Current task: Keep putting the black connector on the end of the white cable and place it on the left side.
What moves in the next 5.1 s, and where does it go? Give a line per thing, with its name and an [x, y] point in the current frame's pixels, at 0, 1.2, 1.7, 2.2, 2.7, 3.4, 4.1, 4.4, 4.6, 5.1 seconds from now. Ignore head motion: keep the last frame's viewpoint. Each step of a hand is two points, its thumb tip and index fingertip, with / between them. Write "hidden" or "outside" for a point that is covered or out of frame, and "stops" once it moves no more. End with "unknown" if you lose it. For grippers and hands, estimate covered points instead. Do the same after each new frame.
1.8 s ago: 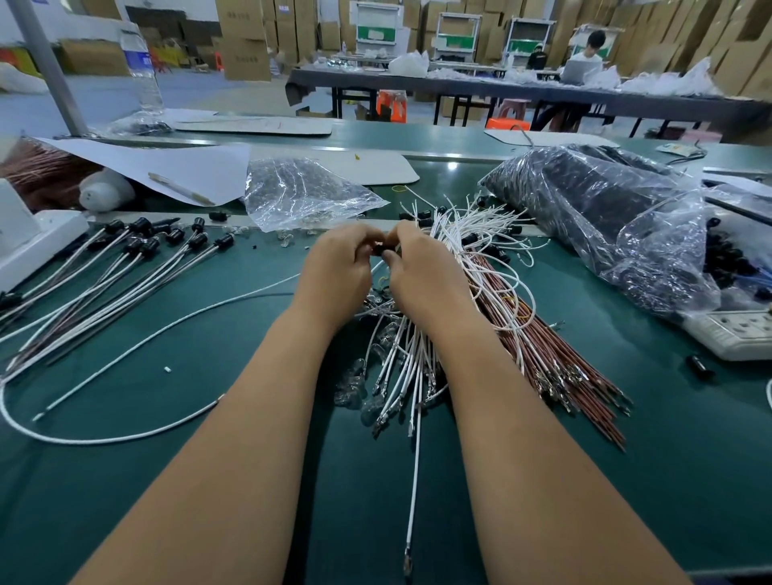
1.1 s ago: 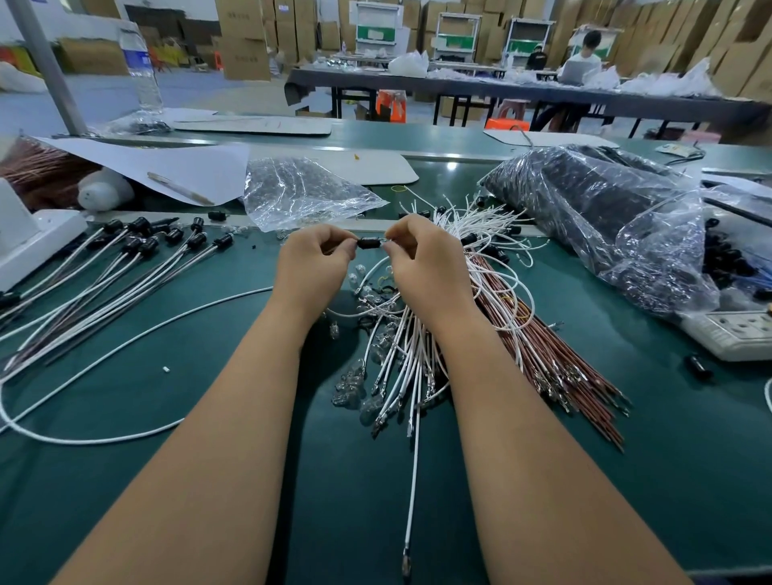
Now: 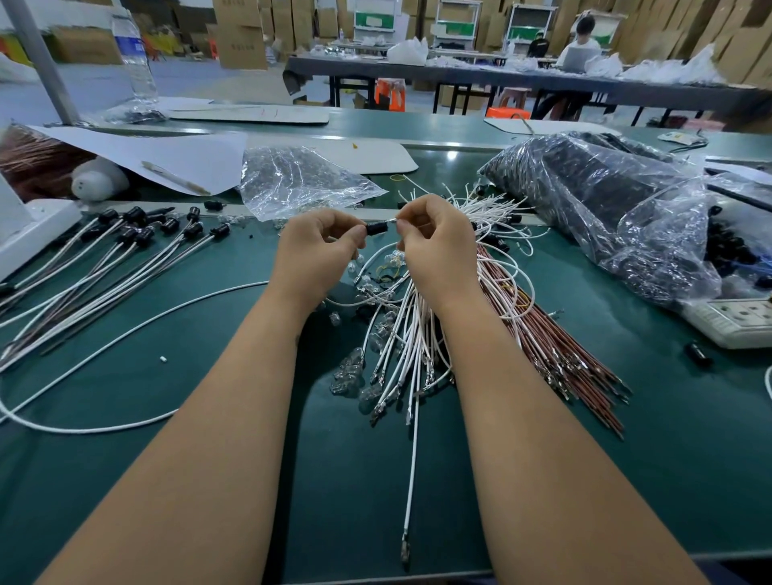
black connector: [376, 228] [385, 225] [409, 258] [410, 264] [407, 260] [405, 259] [375, 237] [362, 234] [367, 235] [373, 233]
white cable: [193, 303] [194, 308] [215, 305] [219, 306] [220, 306] [218, 305] [206, 314] [181, 327] stops
brown wire: hidden hidden hidden hidden [527, 259] [571, 189] [417, 231] [393, 236] stops
left hand: [360, 229]/[367, 231] [378, 227]/[382, 225] [400, 250]/[399, 256] [401, 255]/[398, 264] [400, 253]/[397, 262] [398, 250]/[396, 260] [365, 233]/[367, 237] [348, 230]/[352, 229] [353, 230]/[356, 232] [359, 228]/[362, 234]

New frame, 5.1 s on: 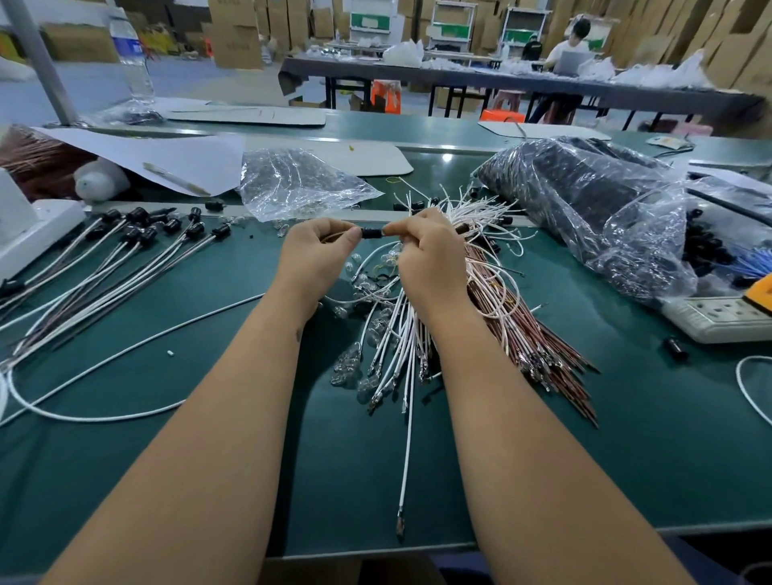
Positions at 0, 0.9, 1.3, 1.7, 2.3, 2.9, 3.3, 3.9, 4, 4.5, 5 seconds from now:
black connector: [372, 233] [404, 227] [388, 230] [363, 217] [374, 228] [382, 229] [385, 228] [376, 230] [375, 231] [360, 221] [354, 204]
white cable: [191, 322] [186, 300] [189, 291] [196, 287] [197, 290] [198, 297] [198, 300] [194, 306] [195, 305] [182, 311] [172, 318]
brown wire: [391, 234] [344, 233] [334, 232] [326, 228] [338, 237] [257, 284] [254, 286] [242, 295] [243, 295] [225, 301] [330, 249]
left hand: [358, 228]/[361, 234] [299, 237]/[302, 233] [340, 230]/[340, 235] [346, 220]/[351, 228] [359, 231]/[364, 238] [372, 235]/[373, 243] [368, 233]/[373, 242] [377, 234]/[370, 237] [376, 237]/[370, 240] [349, 235]/[355, 230] [353, 211]/[360, 207]
right hand: [412, 236]/[387, 227] [424, 234]/[412, 222] [400, 233]/[391, 227] [393, 232]/[394, 217] [401, 224]/[397, 223] [403, 222]/[399, 224] [400, 219]/[400, 220] [385, 224]/[384, 229] [384, 226]/[385, 232] [366, 242]/[377, 249] [366, 264]/[365, 260]

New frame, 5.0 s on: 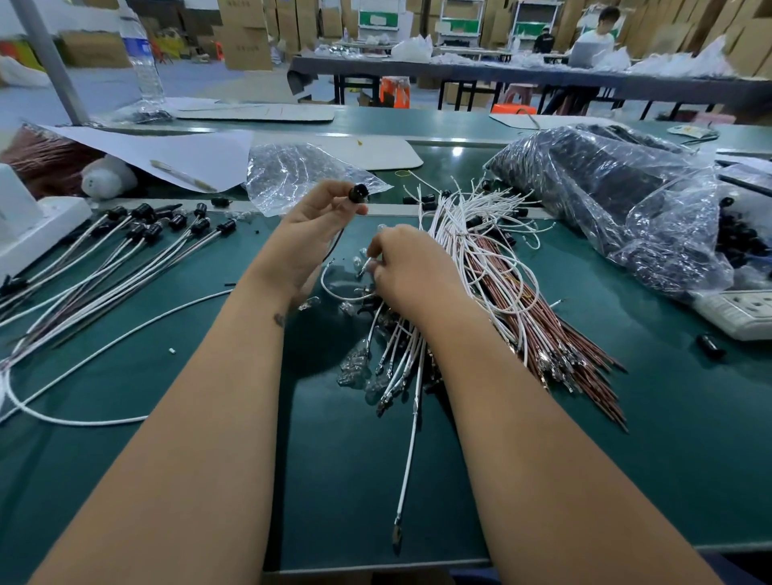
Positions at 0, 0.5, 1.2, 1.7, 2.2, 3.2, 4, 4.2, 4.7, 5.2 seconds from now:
black connector: [358, 193] [341, 181] [341, 213] [338, 194] [377, 209] [388, 223] [384, 221] [382, 222] [367, 220] [371, 217]
white cable: [169, 314] [164, 307] [173, 310] [169, 309] [183, 305] [184, 303] [186, 301] [186, 301] [181, 304] [179, 306]
brown wire: [334, 241] [323, 226] [332, 241] [334, 232] [234, 290] [234, 286] [234, 285] [233, 287] [225, 291] [222, 295]
left hand: [358, 201]/[365, 196] [333, 202]/[339, 196] [338, 218]/[349, 219] [336, 206]/[339, 199] [366, 214]/[373, 214] [374, 227]/[379, 227] [372, 219]/[375, 229] [370, 221]/[373, 230] [356, 221]/[364, 235] [360, 220]/[367, 229]
right hand: [373, 258]/[372, 254] [383, 229]/[380, 216] [389, 201]/[392, 208] [383, 205]/[386, 209] [411, 201]/[407, 205] [401, 212]/[401, 217] [400, 212]/[398, 215] [401, 211]/[396, 215] [422, 199]/[414, 207] [398, 206]/[400, 202]

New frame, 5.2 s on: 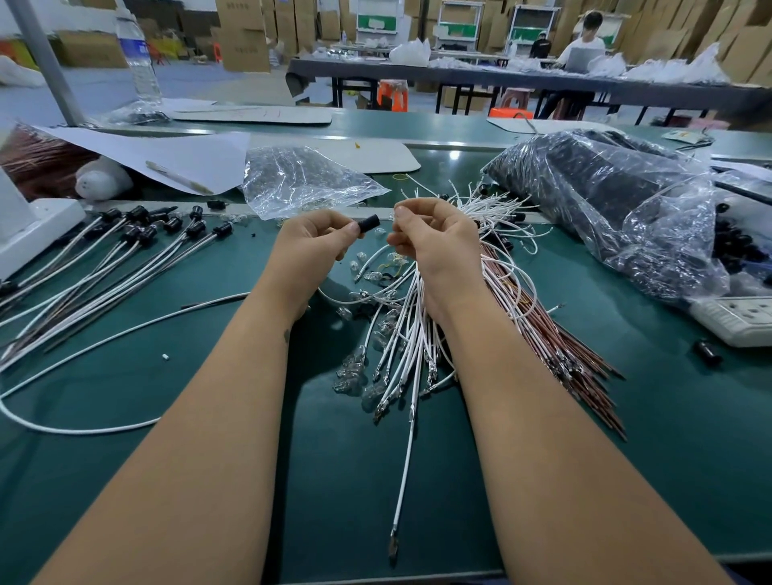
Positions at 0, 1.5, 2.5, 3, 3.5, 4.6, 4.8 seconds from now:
black connector: [368, 223] [379, 233] [233, 195] [273, 224] stops
white cable: [172, 314] [180, 315] [94, 300] [136, 276] stops
white cable: hidden hidden hidden hidden [430, 230] [415, 189] [443, 196]
left hand: [357, 226]/[363, 235] [366, 230]/[373, 240] [232, 222]/[226, 171] [381, 241]/[393, 229] [261, 249]/[263, 235] [321, 214]/[329, 224] [352, 215]/[356, 219]
right hand: [395, 213]/[396, 209] [403, 214]/[388, 231] [439, 218]/[427, 216] [431, 260]/[440, 263] [435, 246]/[442, 251] [528, 202]/[518, 199] [466, 236]/[474, 186]

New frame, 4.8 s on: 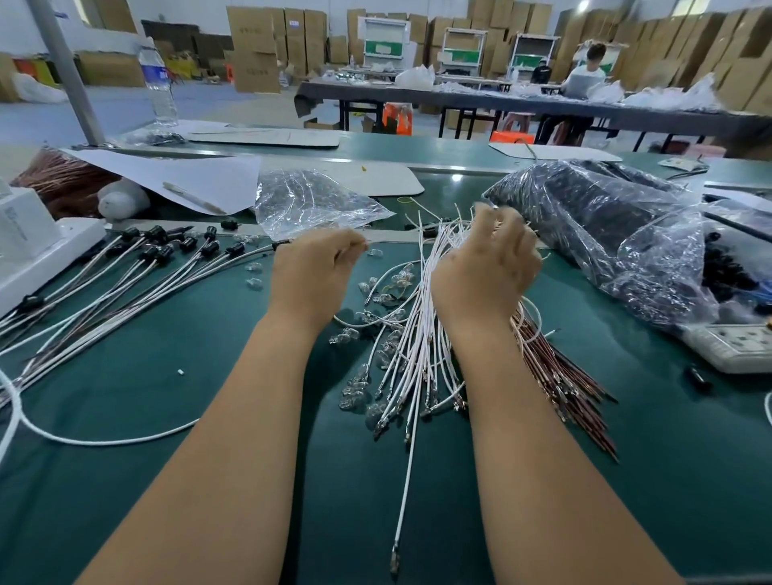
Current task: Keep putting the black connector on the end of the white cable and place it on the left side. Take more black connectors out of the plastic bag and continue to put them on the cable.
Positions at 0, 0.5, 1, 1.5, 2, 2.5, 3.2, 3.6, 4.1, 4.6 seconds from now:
white cable: [446, 223] [565, 294] [562, 307] [696, 345] [657, 348] [618, 323] [629, 320] [577, 332] [386, 248] [528, 312]
plastic bag of black connectors: [609, 233] [609, 233] [609, 233] [610, 218] [605, 211] [611, 210] [624, 207] [602, 223] stops
handful of black connectors: hidden hidden hidden hidden hidden [628, 256] [605, 249] [657, 164] [391, 191] [375, 265]
left hand: [361, 240]/[364, 243] [363, 253]/[369, 263] [426, 215]/[435, 232] [584, 241]/[580, 261] [592, 271]/[592, 280] [563, 269]/[566, 279] [577, 261]/[573, 277] [475, 231]/[469, 247] [342, 237]/[343, 260] [347, 223]/[352, 223]
right hand: [468, 261]/[476, 215] [440, 269]/[431, 288] [461, 251]/[430, 230] [705, 268]/[704, 266] [643, 251]/[620, 240] [560, 259]/[584, 253] [597, 247]/[608, 247] [649, 152]/[663, 159] [371, 200]/[388, 202] [347, 209]/[346, 225]

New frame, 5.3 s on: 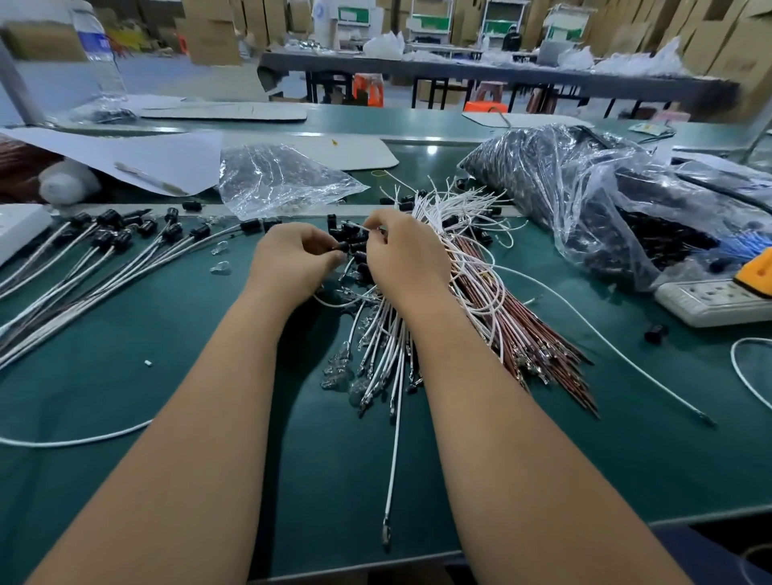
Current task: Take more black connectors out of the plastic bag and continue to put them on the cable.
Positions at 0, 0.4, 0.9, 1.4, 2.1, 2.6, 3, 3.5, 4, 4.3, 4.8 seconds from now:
white cable: [555, 294] [558, 298] [546, 294] [542, 295] [366, 212] [322, 217] [212, 276] [177, 308] stops
black connector: [343, 247] [344, 235] [333, 228] [349, 226] [386, 217] [385, 213] [373, 220] [344, 224] [342, 217] stops
left hand: [344, 254]/[342, 247] [346, 247]/[341, 227] [339, 238]/[333, 218] [341, 232]/[348, 213] [272, 217]/[286, 205] [265, 234]/[287, 224] [294, 220]/[309, 215] [324, 223]/[331, 223] [324, 218]/[333, 218] stops
right hand: [383, 229]/[366, 222] [388, 230]/[370, 219] [382, 231]/[361, 224] [377, 226]/[357, 211] [398, 219]/[391, 217] [404, 220]/[392, 211] [388, 223]/[377, 220] [365, 231]/[358, 213] [379, 205]/[371, 202] [381, 206]/[377, 201] [381, 201]/[376, 216]

